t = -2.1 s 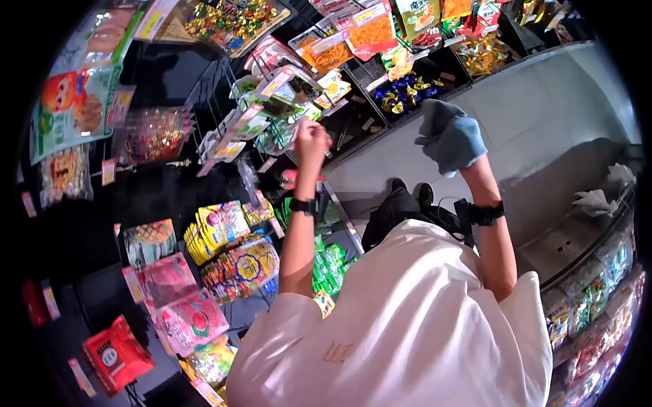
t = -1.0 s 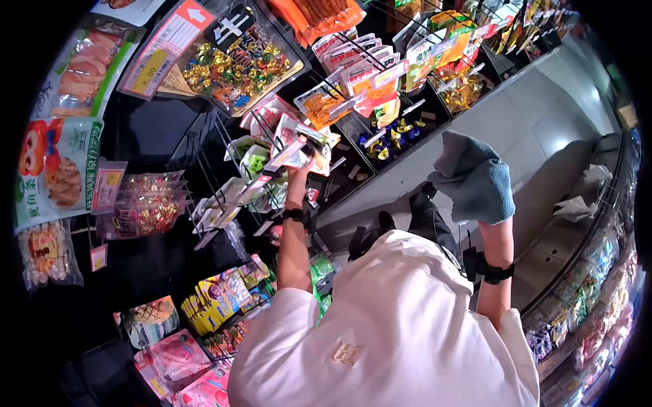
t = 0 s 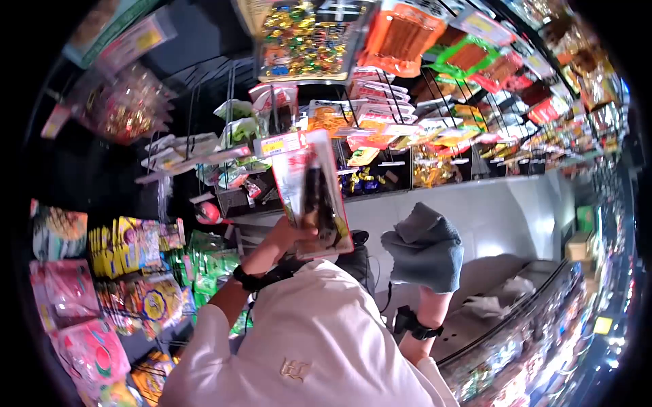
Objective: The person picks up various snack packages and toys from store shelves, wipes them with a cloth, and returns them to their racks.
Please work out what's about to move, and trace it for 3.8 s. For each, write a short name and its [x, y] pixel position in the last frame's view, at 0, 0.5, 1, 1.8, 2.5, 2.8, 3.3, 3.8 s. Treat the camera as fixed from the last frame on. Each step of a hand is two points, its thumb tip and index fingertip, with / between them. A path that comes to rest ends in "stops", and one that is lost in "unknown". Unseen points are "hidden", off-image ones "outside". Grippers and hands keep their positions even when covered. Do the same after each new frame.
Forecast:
blue-grey cleaning cloth: hidden [409, 220] [423, 225] [406, 210] [415, 213] [417, 217] [417, 220] [346, 206]
white and red packet with dark bamboo shoot: [314, 195] [361, 212] [392, 211] [368, 183] [394, 183] [394, 176] [397, 183] [353, 148]
left hand: [316, 235]/[314, 222] [338, 242]/[340, 235] [360, 267]/[364, 237] [347, 233]/[355, 213] [356, 237]/[358, 223] [357, 226]/[352, 216] [361, 238]/[365, 210] [348, 234]/[347, 210]

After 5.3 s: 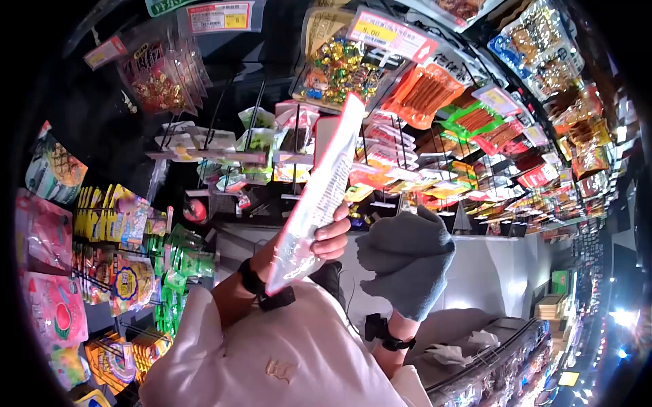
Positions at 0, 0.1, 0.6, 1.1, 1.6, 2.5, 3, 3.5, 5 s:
blue-grey cleaning cloth: [410, 259] [409, 263] [406, 261] [402, 260] [427, 269] [352, 248] [370, 269] [346, 260] [356, 250]
white and red packet with dark bamboo shoot: [318, 195] [316, 193] [311, 203] [353, 211] [356, 204] [342, 205] [285, 196] [294, 181] [297, 176]
left hand: [314, 198]/[332, 214] [315, 198]/[334, 219] [320, 212]/[327, 231] [340, 192]/[351, 209] [355, 224]/[356, 212] [341, 230]/[344, 223] [282, 211]/[282, 203] [289, 202]/[290, 193] [288, 179]/[290, 181]

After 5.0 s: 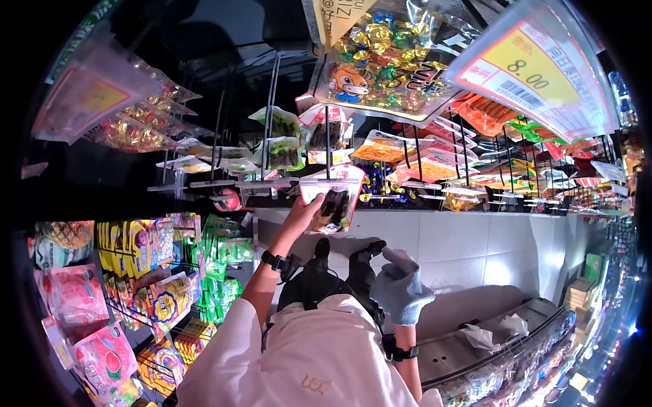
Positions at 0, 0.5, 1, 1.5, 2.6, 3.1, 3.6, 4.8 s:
blue-grey cleaning cloth: [400, 288] [408, 285] [410, 287] [411, 291] [422, 301] [436, 307] [472, 301] [513, 300]
white and red packet with dark bamboo shoot: [332, 200] [336, 200] [339, 200] [338, 194] [335, 164] [341, 152] [422, 175] [422, 175]
orange and red konjac snack packet: [420, 171] [420, 171] [420, 171] [420, 171] [420, 171] [420, 171] [420, 171] [442, 190]
left hand: [321, 193]/[324, 192] [320, 193]/[321, 188] [320, 193]/[322, 184] [316, 187]/[317, 179] [307, 145]/[309, 140] [315, 143]/[309, 139] [412, 194]/[401, 172] [453, 205]/[444, 192]
right hand: [393, 268]/[395, 254] [398, 264]/[400, 252] [403, 267]/[404, 254] [406, 269]/[406, 258] [422, 285]/[422, 272] [437, 291]/[441, 277] [475, 290]/[480, 281] [515, 291]/[519, 283]

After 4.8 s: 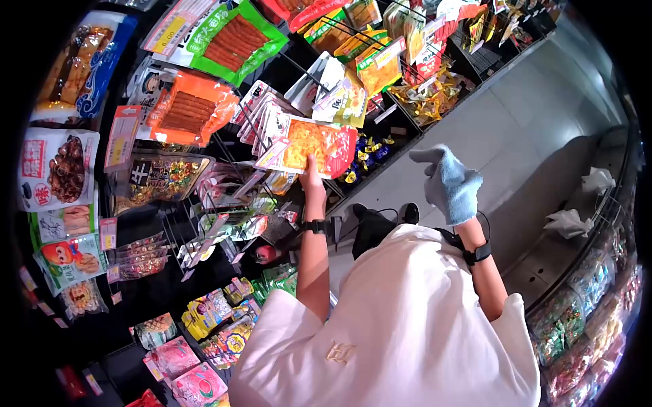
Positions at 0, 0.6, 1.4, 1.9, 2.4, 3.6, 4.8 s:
blue-grey cleaning cloth: [450, 185] [450, 185] [454, 175] [421, 170] [435, 227] [452, 222] [452, 198]
orange and red konjac snack packet: [312, 148] [318, 169] [372, 162] [349, 160] [367, 191] [387, 179] [393, 195]
left hand: [310, 155]/[307, 150] [314, 177]/[307, 170] [370, 187]/[365, 167] [365, 203]/[360, 179] [351, 207]/[347, 184] [387, 199]/[380, 174] [384, 199]/[385, 185]
right hand: [445, 171]/[433, 159] [438, 173]/[428, 161] [419, 177]/[425, 158] [397, 181]/[403, 152] [410, 201]/[406, 193] [430, 192]/[434, 172] [429, 174]/[396, 169]

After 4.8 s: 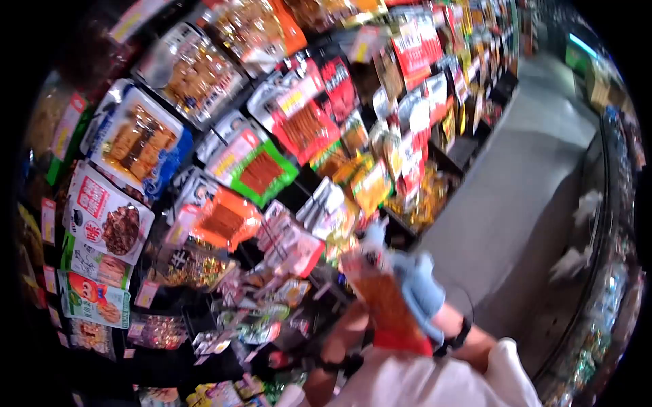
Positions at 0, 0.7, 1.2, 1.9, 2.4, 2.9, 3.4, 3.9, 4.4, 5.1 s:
blue-grey cleaning cloth: [416, 287] [393, 306] [389, 304] [397, 298] [398, 296] [398, 293] [393, 293] [387, 299] [378, 299] [380, 300]
orange and red konjac snack packet: [385, 300] [334, 306] [309, 287] [311, 284] [310, 282] [311, 283] [309, 284] [306, 284] stops
left hand: [376, 302]/[377, 293] [324, 316]/[326, 313] [310, 298]/[311, 296] [308, 289]/[308, 287] [307, 290]/[306, 287] [307, 291]/[305, 287] stops
right hand: [395, 274]/[375, 275] [380, 311]/[382, 302] [378, 305]/[380, 297] [384, 305]/[383, 295] [391, 300]/[386, 290] [388, 296]/[392, 290] [384, 295]/[387, 292] [378, 302]/[383, 296] [368, 302]/[365, 294] [370, 304]/[369, 298]

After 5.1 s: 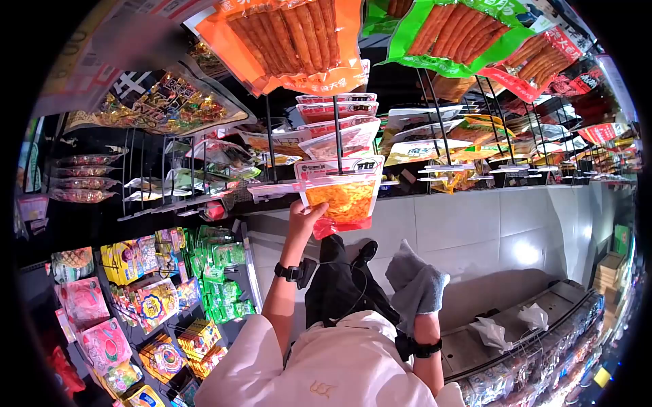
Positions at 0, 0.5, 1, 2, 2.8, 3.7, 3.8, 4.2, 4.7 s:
blue-grey cleaning cloth: [417, 285] [413, 280] [431, 290] [521, 292] [573, 248] [602, 229] [608, 226] [624, 220] [622, 213]
orange and red konjac snack packet: [341, 196] [339, 190] [340, 149] [498, 215] hidden hidden hidden hidden hidden
left hand: [325, 202]/[325, 194] [324, 196]/[322, 187] [321, 156]/[321, 155] [509, 303]/[515, 300] [580, 264]/[580, 259] [606, 243]/[606, 241] [608, 241]/[608, 238] [598, 175]/[595, 169] [595, 158]/[591, 157]
right hand: [403, 280]/[405, 270] [402, 277]/[406, 276] [431, 288]/[432, 275] [525, 278]/[521, 278] [566, 239]/[563, 230] [599, 221]/[597, 216] [607, 219]/[606, 218] [624, 213]/[624, 208] [622, 205]/[623, 200]

